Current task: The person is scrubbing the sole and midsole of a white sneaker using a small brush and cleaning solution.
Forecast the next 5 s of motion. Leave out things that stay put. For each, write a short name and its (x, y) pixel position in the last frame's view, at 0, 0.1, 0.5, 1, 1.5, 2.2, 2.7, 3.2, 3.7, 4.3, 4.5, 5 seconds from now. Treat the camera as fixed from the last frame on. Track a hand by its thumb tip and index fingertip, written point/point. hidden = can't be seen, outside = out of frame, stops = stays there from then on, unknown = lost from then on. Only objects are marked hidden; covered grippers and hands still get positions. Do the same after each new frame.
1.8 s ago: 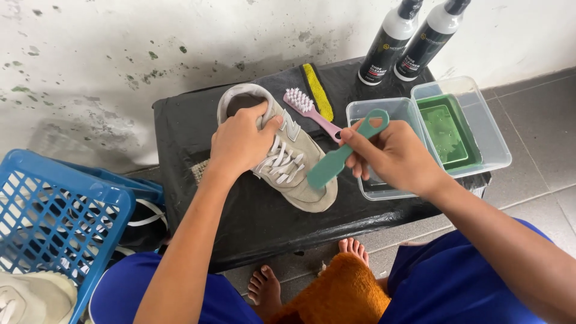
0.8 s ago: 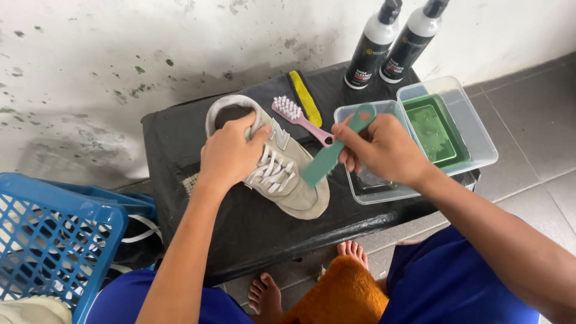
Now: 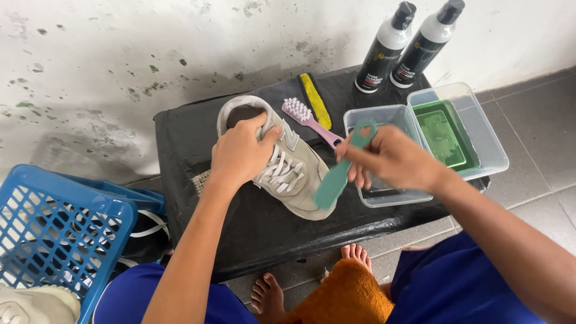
green scrub brush: (344, 167) (350, 160) (338, 176) (340, 147) (325, 171) (330, 170) (329, 167) (332, 158) (337, 155) (398, 128) stops
left hand: (275, 129)/(264, 116) (274, 130)/(263, 117) (276, 129)/(265, 116) (274, 130)/(265, 117) (276, 133)/(267, 119) (275, 132)/(264, 118) (275, 132)/(264, 118) (275, 131)/(264, 117) (277, 133)/(266, 119) (279, 153)/(270, 110) (276, 147)/(281, 129) (270, 119)/(268, 98)
right hand: (345, 149)/(342, 164) (348, 146)/(346, 163) (339, 161)/(338, 176) (341, 129)/(339, 148) (324, 155)/(323, 170) (330, 150)/(330, 167) (328, 152)/(324, 163) (332, 139)/(328, 155) (335, 136)/(334, 157) (398, 116)/(394, 128) (395, 122)/(394, 130) (398, 117)/(394, 125)

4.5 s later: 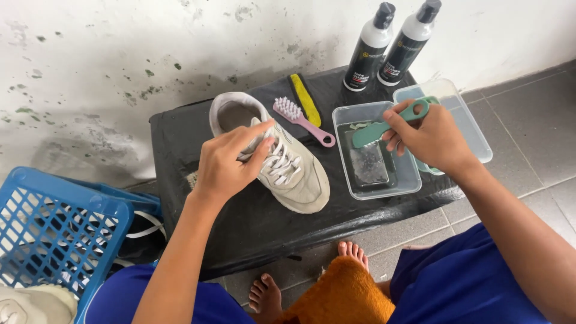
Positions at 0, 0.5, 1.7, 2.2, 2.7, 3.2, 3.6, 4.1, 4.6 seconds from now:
off-white sneaker: (277, 157) (275, 148) (279, 146) (291, 152) (294, 154) stops
green scrub brush: (392, 122) (391, 118) (400, 112) (366, 101) (363, 107) (354, 129) (363, 116) (366, 112) (359, 120)
left hand: (269, 139)/(273, 120) (261, 110)/(258, 89) (283, 147)/(246, 123) (282, 125)/(277, 118) (254, 124)/(282, 123) (236, 126)/(277, 125) (234, 125)/(280, 122) stops
right hand: (386, 113)/(385, 122) (388, 108)/(385, 116) (402, 86)/(393, 112) (372, 79)/(361, 94) (369, 89)/(359, 102) (356, 111)/(347, 127) (366, 99)/(356, 111) (371, 96)/(362, 107) (361, 102)/(352, 116)

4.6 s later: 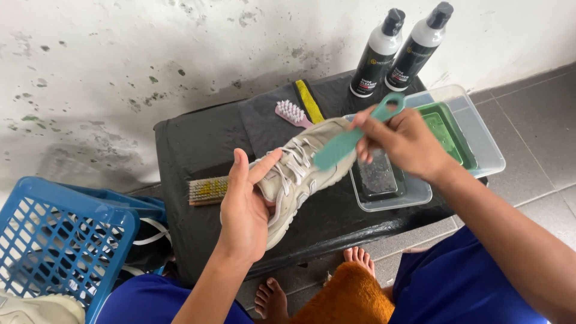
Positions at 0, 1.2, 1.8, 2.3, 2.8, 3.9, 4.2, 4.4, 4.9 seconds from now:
green scrub brush: (358, 133) (352, 146) (362, 134) (371, 122) (353, 146) (378, 125) (375, 130) (407, 102) (381, 129)
left hand: (234, 147)/(281, 139) (236, 150)/(286, 143) (237, 149)/(286, 145) (236, 152)/(285, 144) (236, 151)/(285, 145) (205, 156)/(281, 149) (204, 156)/(278, 151) (202, 154)/(277, 148) (208, 151)/(272, 143)
right hand: (360, 116)/(351, 129) (351, 130)/(346, 145) (362, 116)/(355, 133) (374, 102)/(365, 117) (352, 128)/(346, 145) (381, 109)/(368, 123) (375, 115)/(363, 131) (413, 86)/(398, 101) (384, 109)/(372, 126)

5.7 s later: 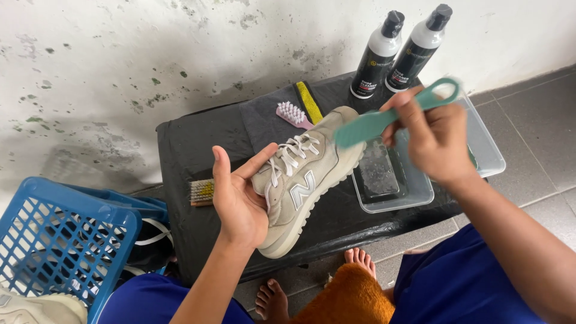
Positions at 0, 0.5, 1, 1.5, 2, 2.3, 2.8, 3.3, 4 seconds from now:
green scrub brush: (396, 114) (407, 109) (385, 129) (411, 103) (387, 133) (387, 134) (410, 107) (378, 136) (392, 125)
left hand: (212, 150)/(272, 142) (211, 154)/(280, 148) (218, 146)/(273, 145) (246, 150)/(273, 144) (237, 148)/(273, 147) (245, 153)/(271, 146) stops
right hand: (405, 91)/(384, 111) (412, 91)/(396, 109) (390, 106)/(374, 127) (420, 80)/(399, 101) (393, 111)/(378, 131) (393, 109)/(378, 133) (422, 84)/(399, 104) (385, 115)/(371, 133) (401, 103)/(385, 120)

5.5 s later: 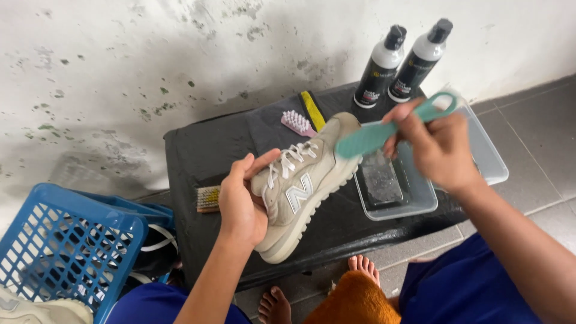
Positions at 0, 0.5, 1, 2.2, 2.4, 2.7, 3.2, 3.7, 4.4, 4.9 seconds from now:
green scrub brush: (396, 126) (400, 133) (358, 177) (407, 107) (395, 118) (376, 144) (400, 122) (382, 141) (384, 136) (385, 131)
left hand: (249, 155)/(274, 149) (250, 157)/(274, 149) (247, 157)/(271, 150) (251, 155)/(277, 148) (252, 156)/(277, 150) (250, 160)/(280, 156) (251, 155)/(277, 149) (250, 155)/(276, 149) (252, 161)/(282, 157) (247, 160)/(276, 155)
right hand: (401, 106)/(388, 120) (404, 118)/(391, 126) (354, 171)/(350, 173) (418, 84)/(398, 102) (401, 98)/(385, 114) (375, 129)/(365, 142) (407, 104)/(391, 117) (382, 125)/(371, 139) (387, 122)/(376, 131) (389, 119)/(377, 130)

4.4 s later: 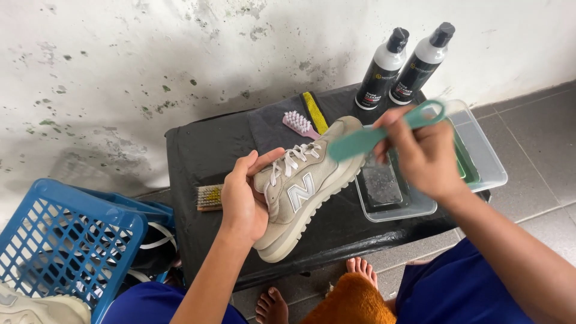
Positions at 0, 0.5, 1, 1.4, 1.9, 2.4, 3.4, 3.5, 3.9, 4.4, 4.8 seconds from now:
green scrub brush: (385, 131) (387, 127) (400, 125) (364, 160) (399, 135) (425, 108) (355, 148) (327, 183) (325, 188) (341, 167) (319, 192)
left hand: (252, 156)/(282, 152) (246, 155)/(276, 151) (245, 150)/(270, 145) (245, 150)/(270, 145) (248, 158)/(275, 150) (246, 157)/(279, 148) (249, 151)/(275, 140) (248, 153)/(275, 143) (244, 153)/(271, 145) (247, 151)/(275, 143) (248, 151)/(277, 144)
right hand: (388, 117)/(377, 127) (391, 115)/(378, 125) (403, 108)/(390, 119) (366, 157)/(355, 160) (397, 125)/(392, 138) (435, 88)/(418, 104) (359, 133)/(349, 141) (326, 172)/(319, 178) (321, 182)/(316, 184) (338, 155)/(330, 163) (313, 186)/(311, 190)

